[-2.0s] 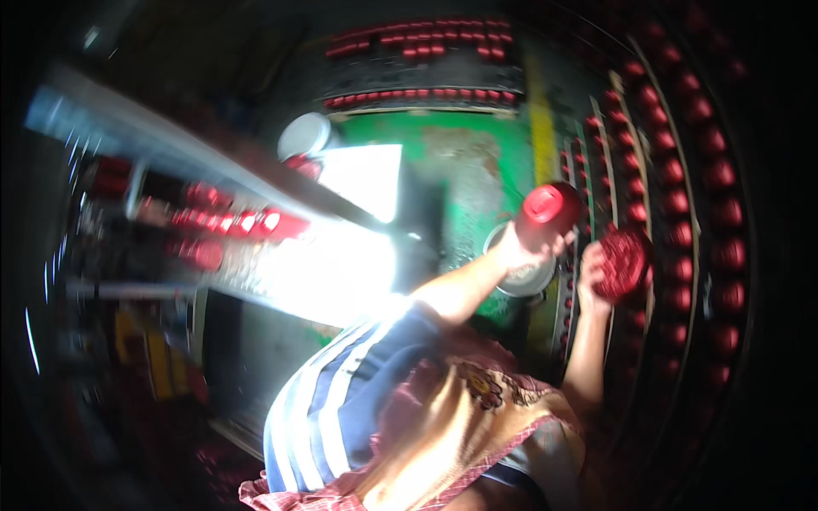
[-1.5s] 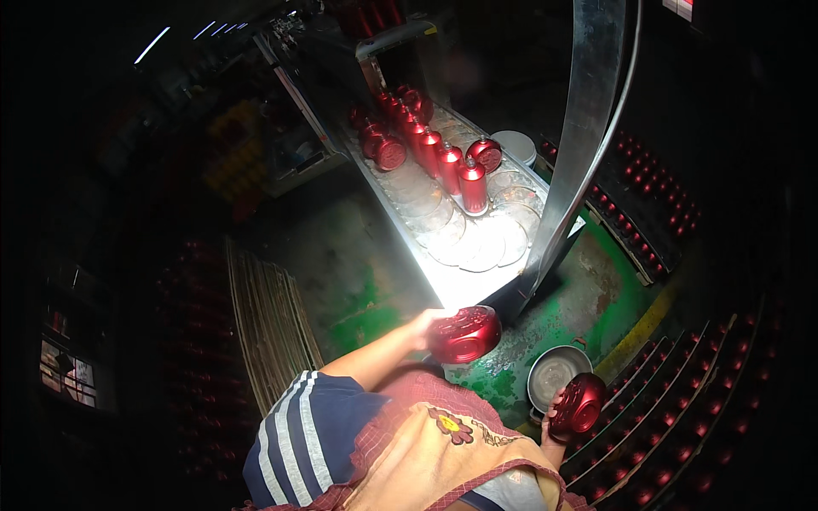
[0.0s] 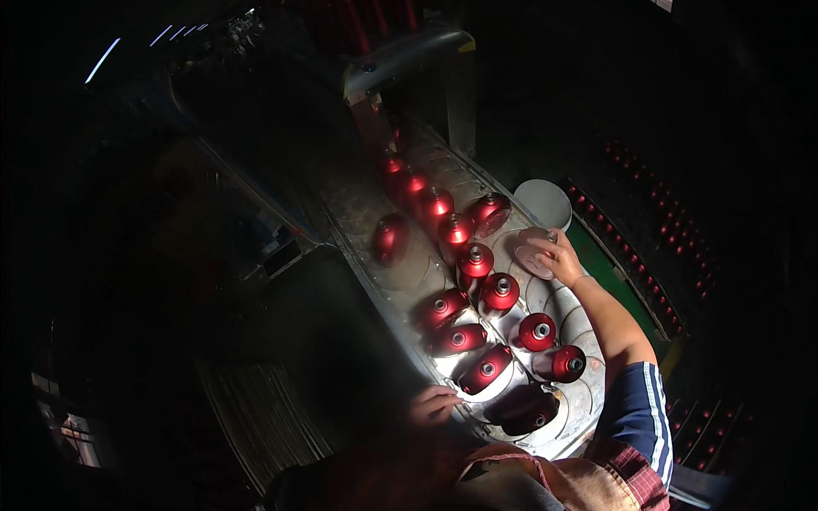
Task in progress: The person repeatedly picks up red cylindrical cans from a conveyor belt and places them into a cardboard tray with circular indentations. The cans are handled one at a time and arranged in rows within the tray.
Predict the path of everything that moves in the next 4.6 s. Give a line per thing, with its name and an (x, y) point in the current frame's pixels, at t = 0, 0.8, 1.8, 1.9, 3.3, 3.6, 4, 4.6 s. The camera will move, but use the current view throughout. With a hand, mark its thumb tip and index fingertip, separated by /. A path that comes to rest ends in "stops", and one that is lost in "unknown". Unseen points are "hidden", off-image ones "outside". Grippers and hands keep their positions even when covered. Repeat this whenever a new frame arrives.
red flat round bottle: (534, 252) (485, 248) hidden hidden hidden hidden hidden hidden
red flat round bottle: hidden hidden hidden hidden hidden (664, 470) (652, 454) (607, 491)
left hand: (452, 408)/(460, 401) (530, 423)/(540, 416) unknown
right hand: (540, 260)/(532, 241) (612, 469)/(620, 456) unknown

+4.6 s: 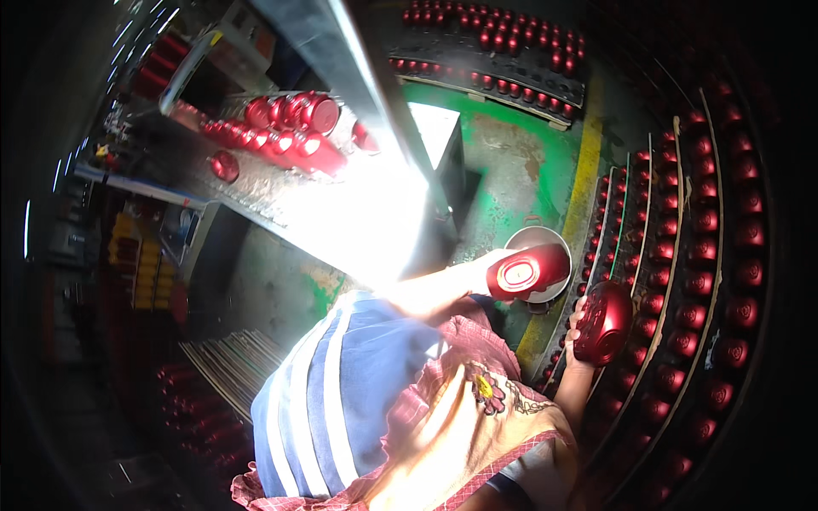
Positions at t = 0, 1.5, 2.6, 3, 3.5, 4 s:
red flat round bottle: (528, 271) (256, 176) (300, 197) (327, 203) (327, 203) hidden
red flat round bottle: (603, 322) (320, 194) (367, 133) stops
left hand: (521, 250)/(538, 263) (263, 181)/(252, 167) (294, 215)/(290, 202) (365, 276)/(364, 279) (364, 287)/(364, 288) (370, 302)/(361, 304)
right hand: (618, 322)/(600, 293) (348, 213)/(346, 186) (464, 302)/(481, 281) (533, 346)/(556, 333) (565, 233)/(581, 218) (503, 106)/(501, 87)

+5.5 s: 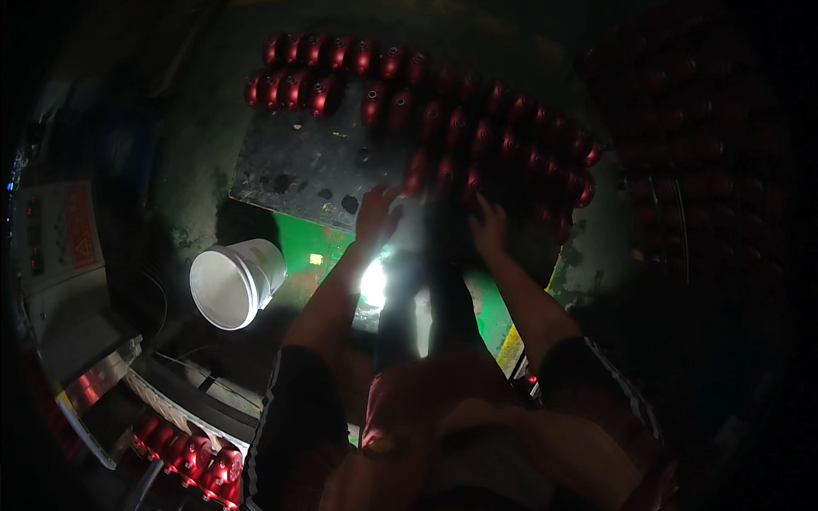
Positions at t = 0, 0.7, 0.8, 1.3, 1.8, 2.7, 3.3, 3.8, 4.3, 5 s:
red flat round bottle: hidden (376, 222) (348, 261) (210, 368) (194, 349) (226, 457) (203, 435) (169, 425) hidden hidden
red flat round bottle: hidden (496, 219) (501, 234) (233, 287) (163, 315) (193, 449) (178, 433) (153, 425) hidden hidden
left hand: (398, 210)/(403, 188) (387, 236)/(377, 208) (356, 270)/(334, 243) (200, 388)/(196, 367) (195, 356)/(188, 340) (234, 451)/(221, 450) (215, 435)/(206, 434) (180, 428)/(175, 427) (201, 293)/(202, 285) (246, 226)/(251, 218)
right hand: (469, 220)/(478, 193) (505, 231)/(515, 201) (517, 238)/(522, 205) (240, 245)/(230, 256) (169, 287)/(170, 313) (207, 434)/(202, 444) (193, 426)/(191, 431) (185, 348)/(171, 350) (321, 221)/(320, 206) (369, 221)/(373, 213)

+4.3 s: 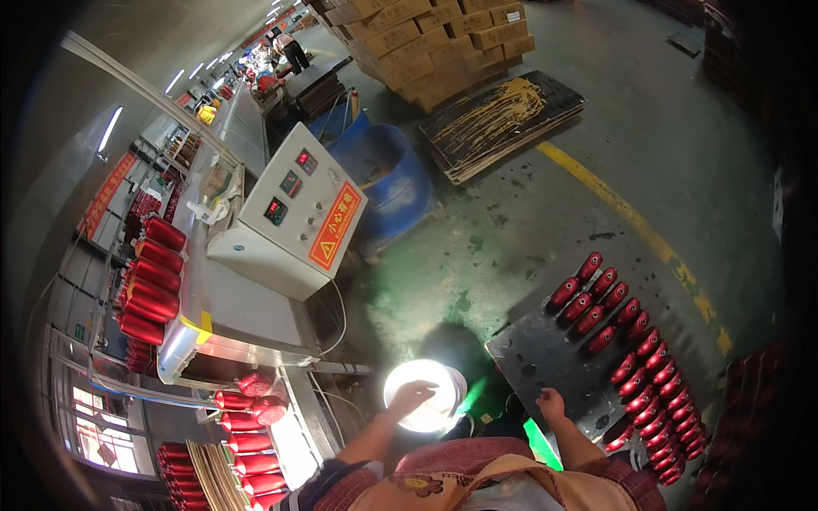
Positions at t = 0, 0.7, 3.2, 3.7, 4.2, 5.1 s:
red flat round bottle: hidden hidden (358, 436) (294, 486) (287, 455) hidden
red flat round bottle: hidden hidden (402, 381) (281, 429) (271, 425) hidden
left hand: (432, 393)/(434, 387) (494, 372)/(500, 368) (347, 431)/(353, 417) (303, 488)/(288, 479) (299, 465)/(289, 454) (460, 431)/(464, 423)
right hand: (536, 402)/(541, 391) (562, 423)/(566, 418) (406, 368)/(384, 380) (283, 426)/(269, 419) (280, 433)/(268, 434) (576, 422)/(580, 414)

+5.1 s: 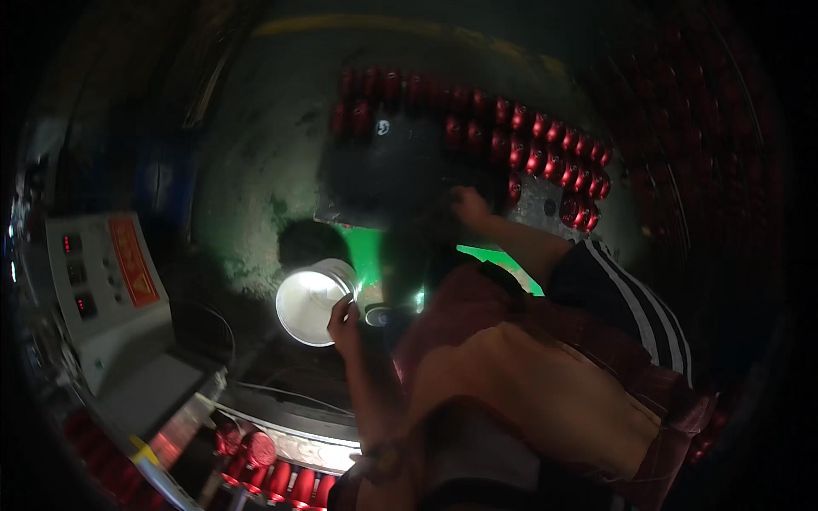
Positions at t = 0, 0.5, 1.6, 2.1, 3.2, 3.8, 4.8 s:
red flat round bottle: (454, 133) (454, 124) (302, 348) (276, 401) (339, 492) (298, 466) hidden
red flat round bottle: (476, 138) (476, 127) (358, 241) (285, 312) (251, 440) (268, 465) hidden
left hand: (352, 306)/(349, 297) (453, 156)/(458, 136) (300, 367)/(287, 342) (273, 388)/(263, 366) (343, 476)/(325, 475) (317, 449)/(305, 450) (346, 328)/(342, 318)
right hand: (448, 208)/(445, 199) (463, 156)/(464, 134) (377, 210)/(352, 197) (285, 282)/(280, 306) (238, 431)/(221, 425) (274, 443)/(268, 458) (420, 228)/(409, 215)

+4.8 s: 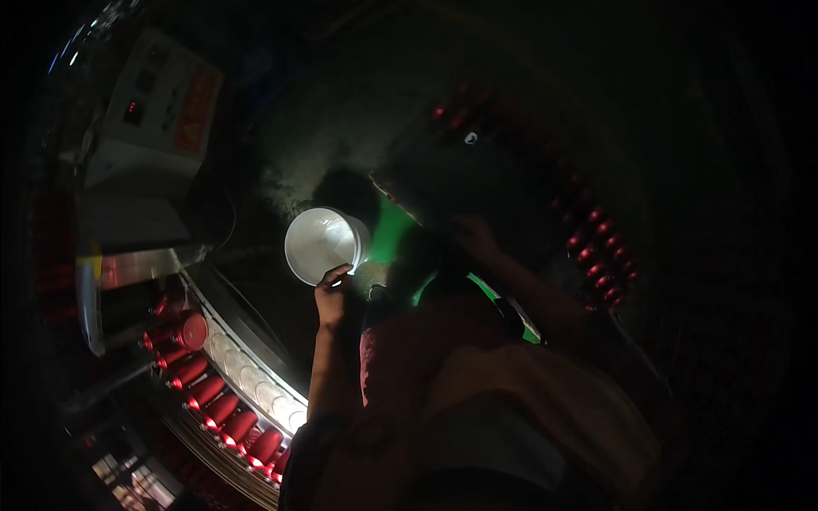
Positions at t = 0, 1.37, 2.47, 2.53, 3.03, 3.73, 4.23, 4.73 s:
red flat round bottle: hidden (451, 138) (254, 288) (254, 289) (276, 388) (266, 495) (281, 474) (253, 474)
red flat round bottle: hidden (531, 259) (290, 217) (290, 217) (239, 258) (205, 322) (175, 310) (175, 310)
left hand: (347, 279)/(348, 268) (447, 154)/(453, 135) (254, 292)/(257, 268) (254, 293)/(257, 270) (277, 396)/(276, 373) (272, 491)/(263, 499) (283, 461)/(269, 466) (254, 457)/(242, 461)
right hand: (459, 236)/(456, 221) (529, 266)/(546, 257) (290, 202)/(267, 220) (286, 204)/(265, 224) (220, 253)/(217, 245) (206, 333)/(191, 337) (203, 316)/(185, 314) (330, 249)/(317, 233)

